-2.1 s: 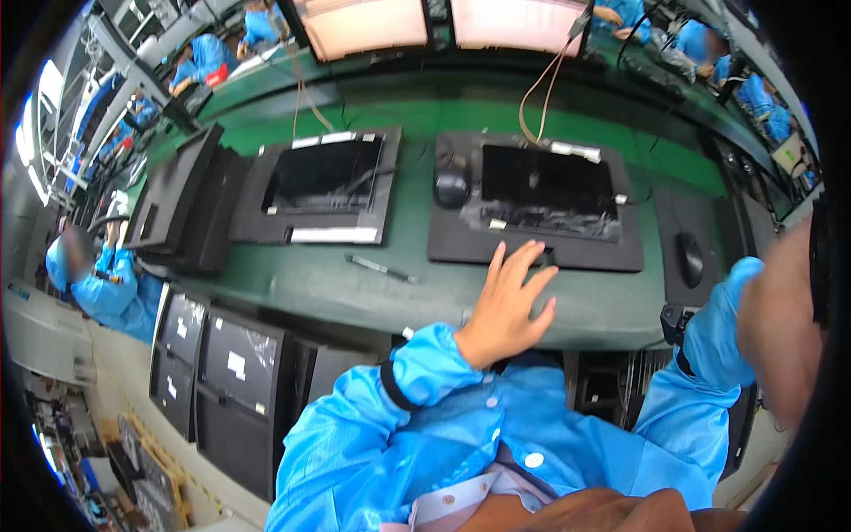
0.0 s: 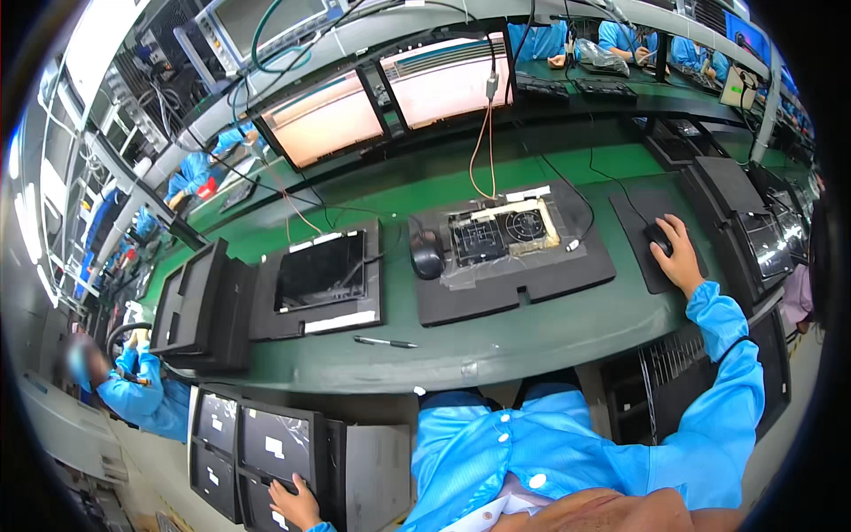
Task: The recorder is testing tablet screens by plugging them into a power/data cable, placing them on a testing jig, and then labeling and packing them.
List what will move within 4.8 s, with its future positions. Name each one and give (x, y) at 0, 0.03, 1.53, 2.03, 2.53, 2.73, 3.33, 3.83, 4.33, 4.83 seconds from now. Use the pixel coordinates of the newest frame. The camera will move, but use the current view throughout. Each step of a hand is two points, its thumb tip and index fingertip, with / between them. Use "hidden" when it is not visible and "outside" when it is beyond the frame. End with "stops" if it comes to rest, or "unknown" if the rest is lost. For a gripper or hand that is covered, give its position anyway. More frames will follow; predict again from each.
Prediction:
black tablet with protective film: (767, 246) (767, 246) (748, 221) (438, 310) (406, 310) (413, 313) (518, 243) (505, 239) stops
black cable with white plug: (572, 246) (572, 246) (572, 246) (570, 252) (488, 300) (496, 307) (547, 254) (572, 226) stops
left hand: (284, 479)/(272, 482) (287, 479)/(274, 483) (552, 346)/(566, 328) (429, 339)/(435, 324) (399, 341)/(408, 328) (408, 341)/(417, 328) (545, 243)/(553, 243) (538, 292)/(529, 275) (506, 280)/(483, 251) (506, 286)/(498, 266)
right hand: (654, 246)/(658, 219) (655, 247)/(658, 220) (760, 251)/(761, 235) (575, 251)/(570, 240) (502, 309)/(493, 295) (510, 313)/(505, 302) (600, 265)/(590, 225) (578, 262)/(569, 226) (577, 264)/(565, 224) (579, 262)/(567, 232)

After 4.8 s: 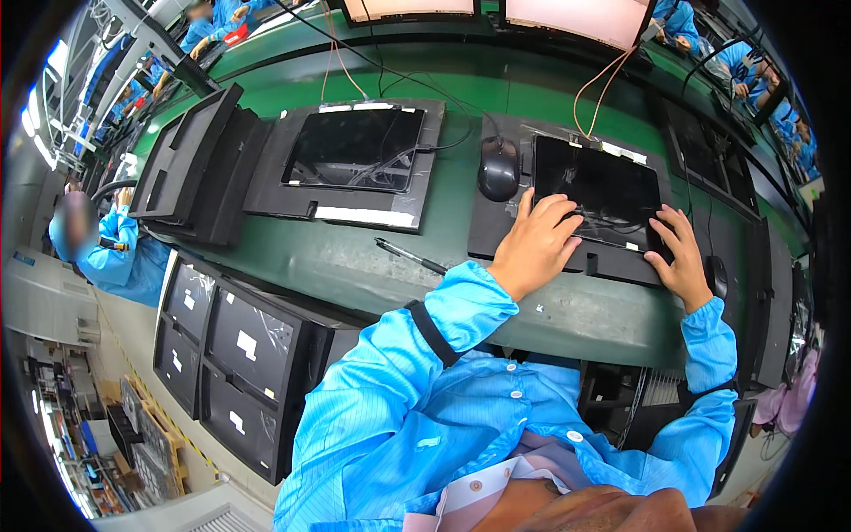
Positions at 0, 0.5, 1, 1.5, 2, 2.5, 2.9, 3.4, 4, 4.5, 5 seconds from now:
black two-compartment tray: (707, 157) (707, 157) (707, 157) (707, 157) (707, 157) (707, 157) (708, 151) (719, 147) (776, 284) (771, 290) (771, 290)
left hand: (576, 245)/(577, 219) (577, 239)/(562, 190) (569, 239)/(553, 193) (574, 273)/(554, 192) (572, 279)/(556, 193) (567, 281)/(559, 197) (566, 281)/(562, 196) (568, 280)/(561, 196) (569, 272)/(565, 196) (582, 272)/(558, 189) (537, 255)/(482, 175)
right hand: (649, 255)/(652, 219) (609, 192)/(614, 159) (663, 196)/(675, 171) unknown

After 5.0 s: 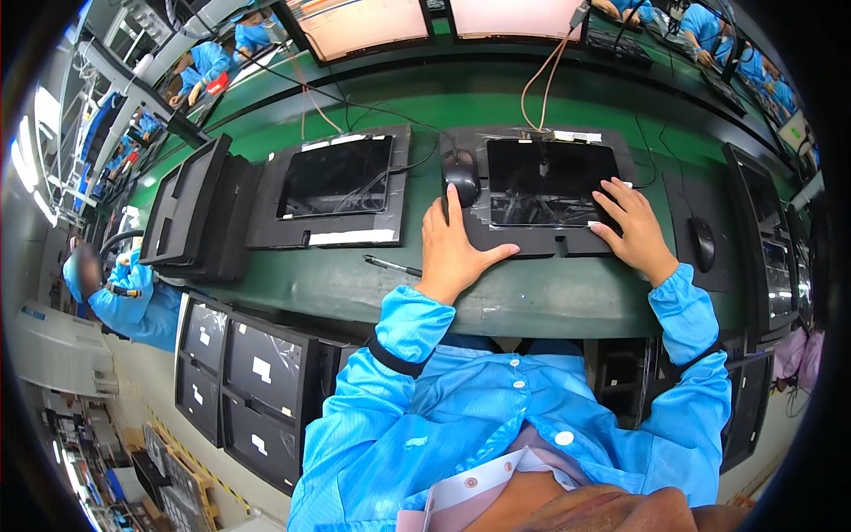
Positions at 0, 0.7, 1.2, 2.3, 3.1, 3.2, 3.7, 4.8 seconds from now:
black tablet with protective film: (335, 177) (335, 177) (335, 177) (335, 180) (599, 259) (703, 317) (708, 423) hidden
black tablet with protective film: hidden hidden hidden hidden hidden hidden (779, 281) (778, 235)
black cable with black plug: (398, 169) (398, 169) (398, 169) (396, 173) (406, 178) (407, 178) stops
left hand: (511, 248)/(448, 185) (515, 256)/(480, 188) (521, 253)/(480, 187) (370, 208)/(329, 189) (546, 348)/(555, 319) (599, 391)/(613, 366) (608, 349)/(616, 331) (613, 365)/(613, 274)
right hand: (598, 227)/(600, 196) (609, 230)/(611, 199) (581, 181)/(591, 142) (403, 177)/(404, 164) (652, 232)/(641, 206) (746, 302)/(741, 285) (747, 396)/(748, 391) (786, 128)/(779, 101)

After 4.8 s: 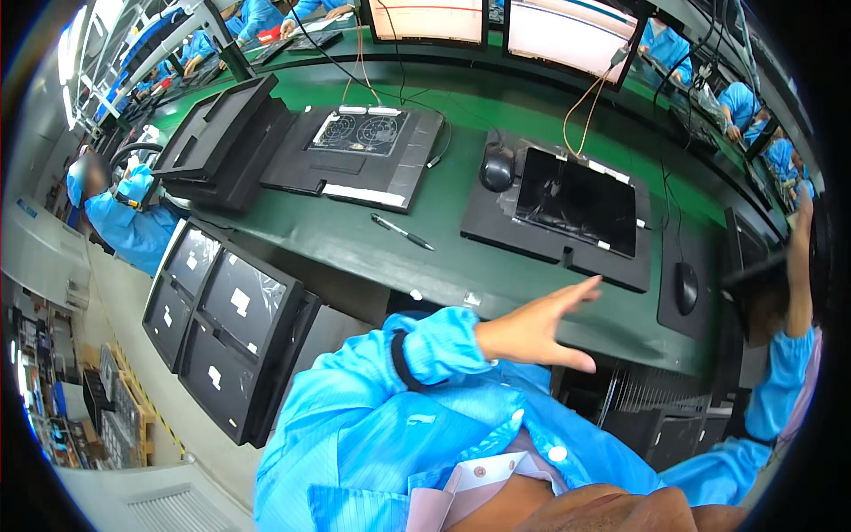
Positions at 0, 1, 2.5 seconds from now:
black tablet with protective film: (762, 293) (330, 196) (321, 193)
black cable with black plug: (433, 161) (433, 161) (436, 185)
left hand: (583, 366)/(599, 279) (335, 211)/(335, 201) (315, 207)/(326, 198)
right hand: (786, 191)/(785, 168) (486, 168)/(495, 147) (442, 178)/(442, 170)

